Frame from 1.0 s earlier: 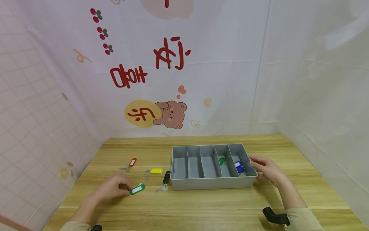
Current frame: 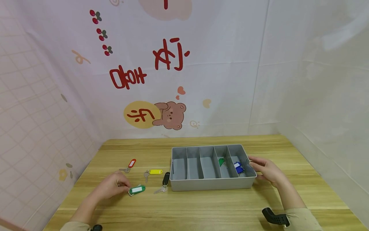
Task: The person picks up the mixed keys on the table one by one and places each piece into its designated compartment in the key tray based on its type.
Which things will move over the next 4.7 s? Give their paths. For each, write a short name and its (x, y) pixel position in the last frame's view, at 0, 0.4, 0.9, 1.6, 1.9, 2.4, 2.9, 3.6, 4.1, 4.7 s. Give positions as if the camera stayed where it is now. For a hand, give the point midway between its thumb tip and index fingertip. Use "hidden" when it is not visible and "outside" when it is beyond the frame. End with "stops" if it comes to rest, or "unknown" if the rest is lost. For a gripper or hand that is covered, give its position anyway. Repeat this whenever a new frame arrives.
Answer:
key with green tag: (137, 190) (137, 187) (137, 185) (136, 183) (137, 181) (140, 177) (144, 174) (152, 168) (160, 165) (171, 163)
left hand: (129, 191) (129, 187) (131, 183) (133, 178) (135, 176) (138, 172) (141, 169) (150, 162) (159, 159) (170, 157)

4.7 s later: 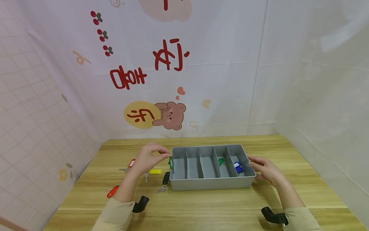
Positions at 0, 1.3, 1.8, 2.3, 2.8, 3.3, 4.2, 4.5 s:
key with green tag: (171, 162) (201, 166) (210, 167) (221, 166) (227, 163) (229, 159) (227, 161) (227, 164)
left hand: (170, 156) (202, 160) (212, 160) (222, 160) (230, 156) (232, 152) (231, 154) (230, 156)

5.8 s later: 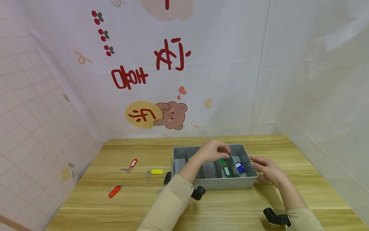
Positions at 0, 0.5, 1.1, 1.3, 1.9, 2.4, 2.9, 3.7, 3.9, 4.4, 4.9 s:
left hand: (231, 156) (231, 158) (230, 161) (229, 161) (220, 160) (209, 158) (190, 156) (171, 156) (168, 158) (165, 166) (167, 176)

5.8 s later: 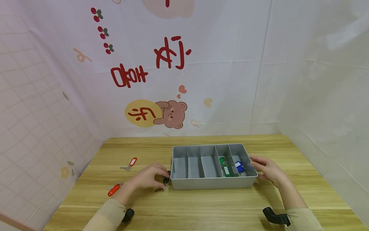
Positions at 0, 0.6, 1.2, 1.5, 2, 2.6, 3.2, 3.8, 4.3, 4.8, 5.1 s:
key with black tag: (166, 180) (166, 180) (167, 179) (167, 179) (166, 179) (163, 177) (158, 173) (157, 166) (160, 161) (163, 157) (169, 154)
left hand: (167, 185) (166, 184) (167, 185) (166, 186) (164, 183) (162, 176) (159, 169) (157, 161) (160, 156) (164, 151) (169, 148)

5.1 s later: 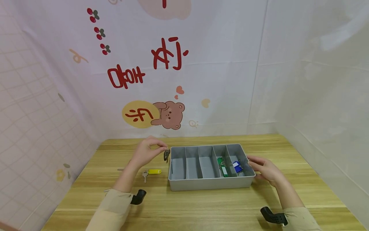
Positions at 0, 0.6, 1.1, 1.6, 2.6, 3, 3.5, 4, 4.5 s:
key with black tag: (167, 155) (177, 150) (191, 147) (202, 147) (209, 148) (210, 149) (208, 149) (206, 151) (206, 153)
left hand: (167, 149) (179, 144) (193, 140) (205, 141) (213, 142) (214, 142) (212, 143) (209, 144) (209, 147)

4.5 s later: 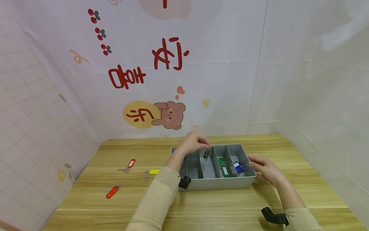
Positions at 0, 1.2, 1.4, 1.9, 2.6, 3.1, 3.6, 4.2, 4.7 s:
key with black tag: (207, 153) (207, 166) stops
left hand: (210, 147) (211, 146) (212, 147) (213, 150) (211, 155) (204, 157) (189, 156) (174, 155) (161, 155)

